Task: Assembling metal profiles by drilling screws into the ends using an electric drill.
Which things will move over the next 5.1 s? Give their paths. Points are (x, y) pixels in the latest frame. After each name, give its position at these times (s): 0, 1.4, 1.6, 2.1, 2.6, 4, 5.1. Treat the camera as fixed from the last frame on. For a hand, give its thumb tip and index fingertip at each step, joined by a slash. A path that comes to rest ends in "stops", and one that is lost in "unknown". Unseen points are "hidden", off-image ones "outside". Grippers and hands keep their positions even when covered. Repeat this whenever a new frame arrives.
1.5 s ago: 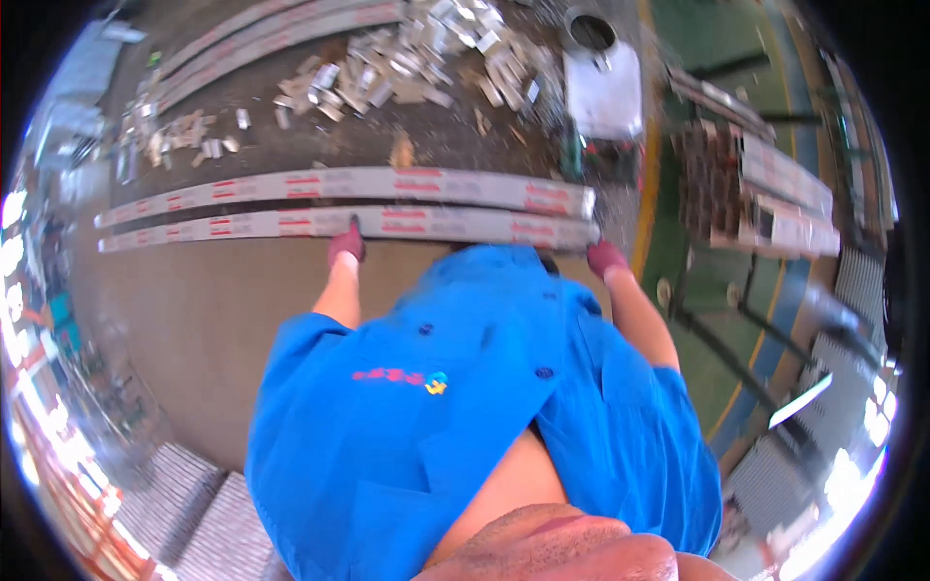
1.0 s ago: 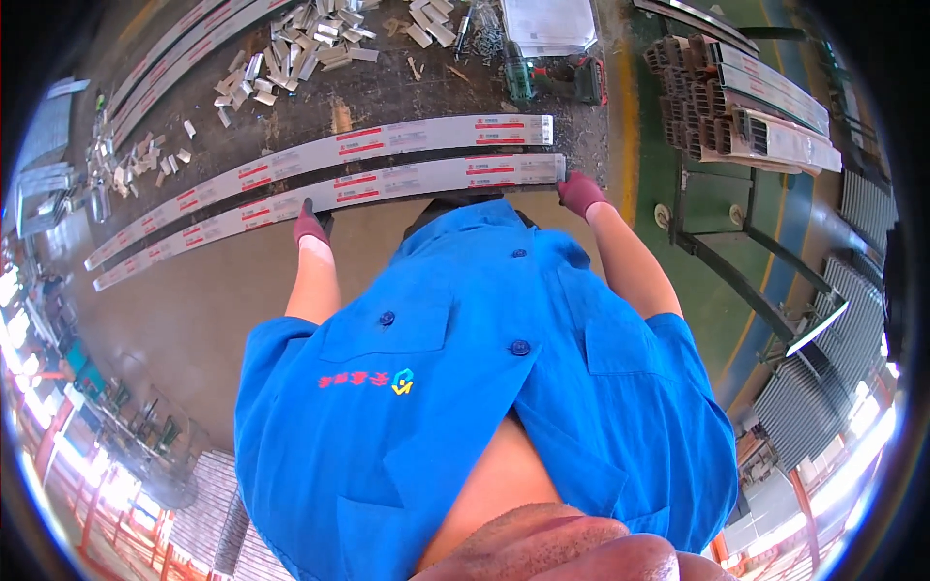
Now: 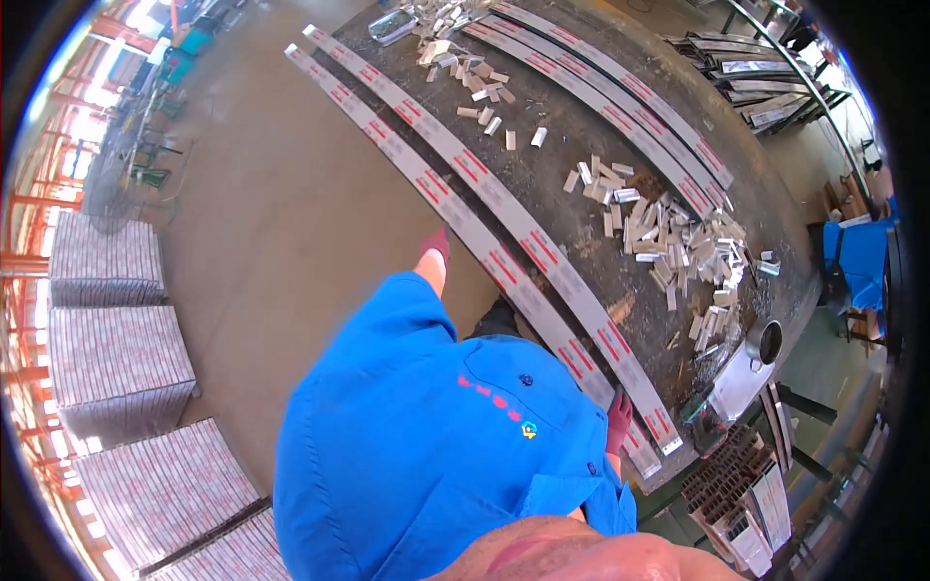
long aluminium profile with printed film: (458, 218) (444, 217) (443, 205) (430, 198) stops
shorter aluminium profile with printed film: (603, 109) (603, 109) (603, 109) (603, 109) (596, 104) hidden (603, 276)
left hand: (443, 224)/(439, 243) (454, 185)/(409, 198) (456, 186)/(419, 193) (411, 244)/(403, 244) (408, 261)/(400, 259) (626, 576)/outside (600, 192)/(613, 193)
right hand: (599, 410)/(621, 387) (575, 387)/(601, 377) (575, 393)/(596, 382) (694, 237)/(696, 241) (701, 226)/(700, 229) (605, 487)/(611, 478) (625, 471)/(627, 459)

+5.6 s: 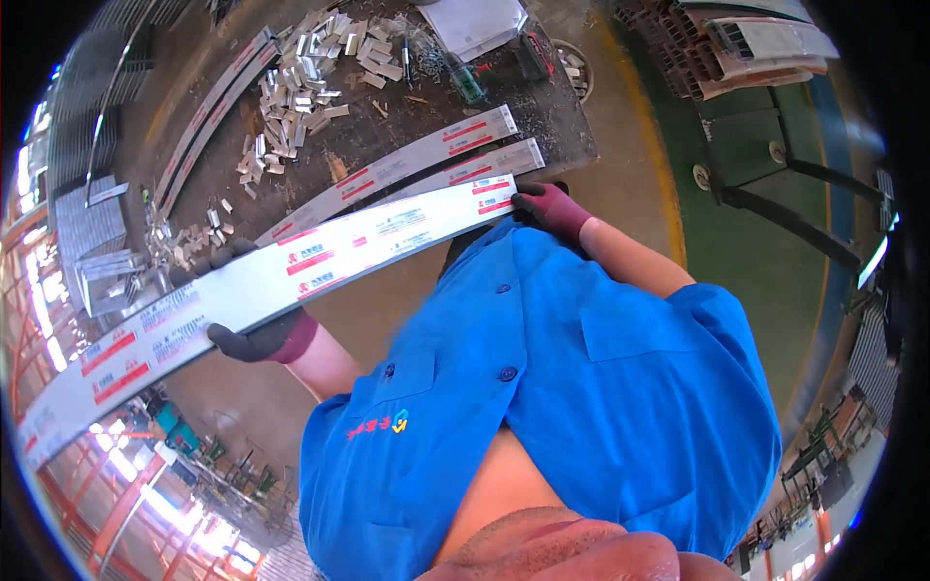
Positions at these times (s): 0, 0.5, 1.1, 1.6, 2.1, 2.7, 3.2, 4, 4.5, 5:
shorter aluminium profile with printed film: (269, 283) (295, 296) (325, 271) (359, 264) (365, 252) (425, 275) (503, 295) (546, 249) (517, 267) (517, 267)
green cordless drill: (477, 78) (477, 78) (477, 78) (477, 78) (477, 78) (477, 78) (477, 78) (475, 88) (545, 57) (557, 98)
left hand: (210, 337)/(180, 268) (325, 332)/(249, 256) (415, 313)/(280, 204) (472, 295)/(359, 167) (513, 256)/(373, 141) (473, 243)/(458, 129) (537, 209)/(584, 191) (579, 117)/(605, 116) (501, 121)/(505, 110) (420, 91)/(414, 76)
right hand: (514, 197)/(507, 194) (535, 188)/(525, 180) (544, 189)/(531, 163) (543, 195)/(530, 179) (543, 189)/(531, 170) (542, 188)/(531, 162) (533, 106)/(525, 86) (504, 91)/(484, 65) (540, 87)/(532, 49) (567, 136)/(547, 75)

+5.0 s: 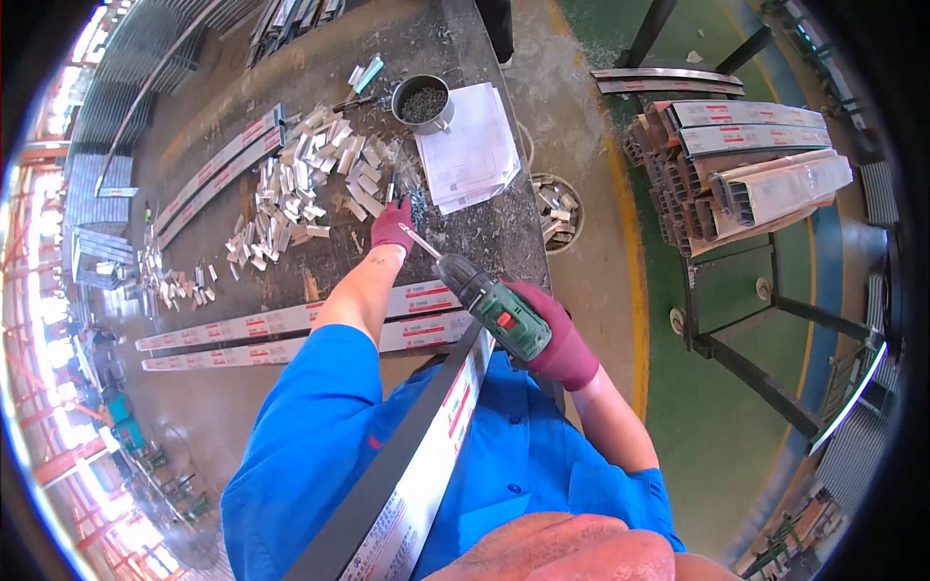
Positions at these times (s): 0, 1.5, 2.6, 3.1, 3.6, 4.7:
long aluminium profile with printed film: (298, 318) (298, 318) (298, 318) (298, 318) (330, 307) (325, 298)
shorter aluminium profile with printed film: (421, 443) (421, 443) (421, 443) (421, 443) (421, 443) (452, 429)
green cordless drill: (501, 315) (534, 320) (572, 323) (593, 340) (581, 341) (582, 341)
small metal screw: hidden (451, 239) (462, 265) (507, 307) (499, 313) (501, 326)
left hand: (407, 220)/(404, 202) (429, 229)/(436, 218) (461, 288)/(470, 276) (459, 346)/(455, 305) (480, 290)/(466, 261) (470, 333)/(479, 306)
right hand: (501, 354)/(499, 286) (526, 349)/(524, 307) (556, 349)/(552, 327) (588, 362)/(584, 344) (577, 365)/(571, 349) (583, 365)/(573, 348)

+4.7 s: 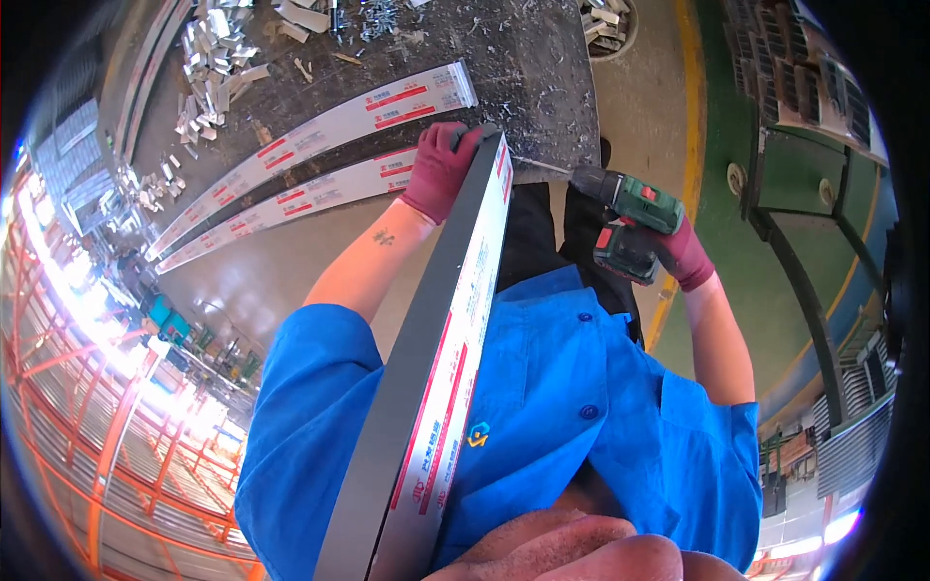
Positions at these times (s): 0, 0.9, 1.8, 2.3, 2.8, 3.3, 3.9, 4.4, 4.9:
shorter aluminium profile with printed film: (443, 320) (427, 293) (420, 286) (417, 289) (421, 294) (429, 299) stops
left hand: (476, 163)/(485, 129) (465, 148)/(475, 127) (452, 142)/(466, 127) (455, 141)/(467, 124) (456, 142)/(468, 123) (462, 146)/(473, 126) stops

